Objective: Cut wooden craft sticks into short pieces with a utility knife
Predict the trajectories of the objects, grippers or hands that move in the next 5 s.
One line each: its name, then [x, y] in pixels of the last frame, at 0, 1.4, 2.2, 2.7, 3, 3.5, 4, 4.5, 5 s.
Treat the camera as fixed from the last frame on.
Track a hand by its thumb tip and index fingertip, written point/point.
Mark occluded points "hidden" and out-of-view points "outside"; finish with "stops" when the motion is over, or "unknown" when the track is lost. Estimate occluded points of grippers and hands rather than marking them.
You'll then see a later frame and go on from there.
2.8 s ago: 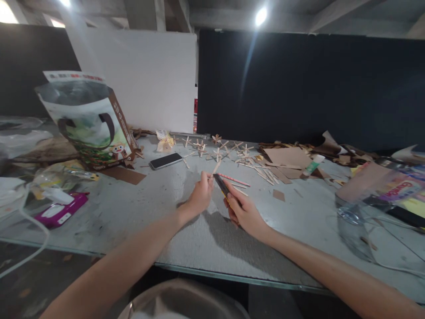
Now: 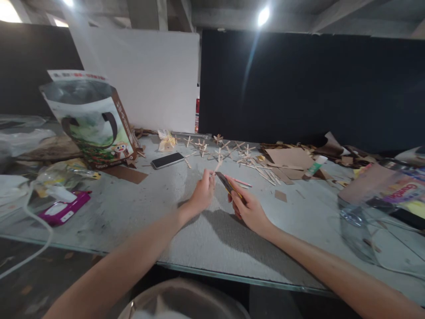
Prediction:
wooden craft stick: [216, 168] [216, 168] [216, 168] [217, 171] [217, 174] [215, 180] [212, 178] [210, 177] [207, 177]
left hand: [215, 175]/[216, 179] [215, 176]/[215, 179] [215, 178]/[215, 179] [213, 179]/[214, 182] [211, 180]/[214, 183] [213, 180]/[214, 186] [216, 177]/[214, 182] [215, 173]/[213, 180] [215, 176]/[207, 177]
right hand: [230, 193]/[224, 177] [230, 193]/[224, 178] [231, 197]/[220, 183] [232, 198]/[221, 184] [233, 199]/[221, 185] [233, 199]/[220, 187] [230, 198]/[219, 186] [229, 197]/[219, 184] [229, 195]/[221, 182]

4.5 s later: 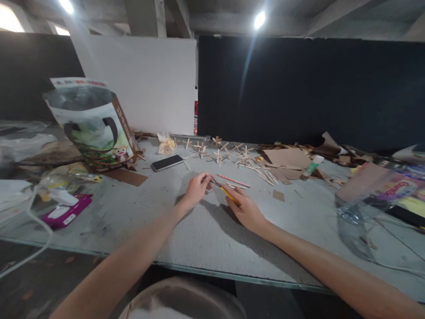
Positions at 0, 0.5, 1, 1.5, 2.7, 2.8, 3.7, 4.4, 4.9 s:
yellow and black utility knife: [227, 192] [229, 190] [228, 190] [229, 192] [228, 194] [228, 194] [230, 188] [234, 186] [233, 186]
wooden craft stick: [209, 178] [206, 179] [208, 177] [212, 178] [215, 181] [215, 182] [214, 185] [221, 185] [209, 172]
left hand: [214, 175]/[212, 181] [213, 177]/[206, 179] [213, 184]/[211, 177] [212, 188]/[217, 181] [211, 185]/[218, 181] [211, 186]/[217, 182] [209, 185]/[214, 184] [229, 186]/[224, 187] [219, 176]/[214, 183]
right hand: [228, 198]/[218, 186] [228, 196]/[220, 184] [227, 195]/[220, 184] [227, 194]/[221, 187] [228, 197]/[220, 189] [228, 197]/[220, 189] [230, 192]/[224, 185] [228, 190]/[228, 194] [229, 191]/[228, 185]

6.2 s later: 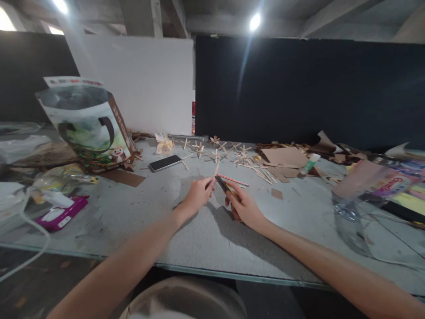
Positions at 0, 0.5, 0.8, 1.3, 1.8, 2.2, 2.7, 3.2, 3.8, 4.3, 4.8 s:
right hand: [225, 193]/[220, 182] [226, 191]/[219, 179] [227, 191]/[223, 177] [227, 192]/[221, 180] [228, 192]/[222, 180] [226, 193]/[220, 181] [222, 194]/[216, 184] [226, 191]/[219, 181] [226, 193]/[220, 184] [224, 193]/[219, 188] [223, 191]/[219, 192]

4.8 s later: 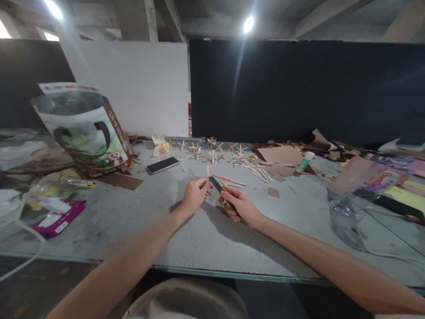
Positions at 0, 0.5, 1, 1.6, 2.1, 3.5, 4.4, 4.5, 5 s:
right hand: [219, 191]/[216, 193] [220, 192]/[217, 194] [220, 193]/[216, 194] [219, 192]/[217, 193] [223, 189]/[220, 194] [223, 192]/[218, 180] [219, 194]/[215, 181] [218, 195]/[214, 182] [222, 190]/[218, 177]

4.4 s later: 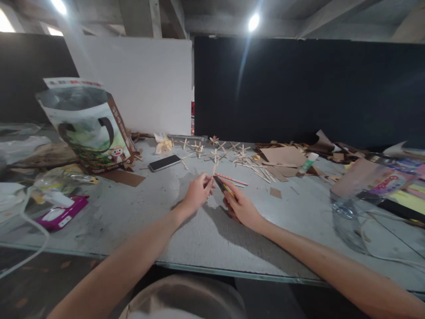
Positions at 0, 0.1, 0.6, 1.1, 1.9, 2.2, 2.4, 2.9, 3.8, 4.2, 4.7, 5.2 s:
yellow and black utility knife: [225, 189] [224, 190] [225, 188] [237, 180] [235, 183] [234, 183] [234, 182] [233, 183] [233, 187] [229, 192] [223, 195] [223, 195]
wooden craft stick: [214, 172] [214, 172] [211, 172] [219, 180] [219, 180] [214, 176] [212, 172] [214, 174] [218, 197] [218, 198] [215, 201] [215, 202]
left hand: [217, 178]/[212, 183] [216, 178]/[212, 184] [215, 177]/[211, 181] [212, 183]/[215, 185] [229, 185]/[225, 190] [224, 178]/[219, 182] [224, 178]/[217, 177] [223, 183]/[213, 162] [215, 207]/[220, 193] [215, 211]/[220, 197] [215, 211]/[218, 200] [214, 211]/[217, 201]
right hand: [221, 193]/[217, 180] [220, 193]/[216, 180] [225, 189]/[220, 176] [229, 185]/[227, 181] [225, 187]/[230, 189] [225, 186]/[229, 189] [226, 186]/[228, 190] [227, 185]/[229, 187] [227, 189]/[227, 192] [227, 197]/[223, 196] [220, 197]/[220, 200] [220, 198]/[218, 202]

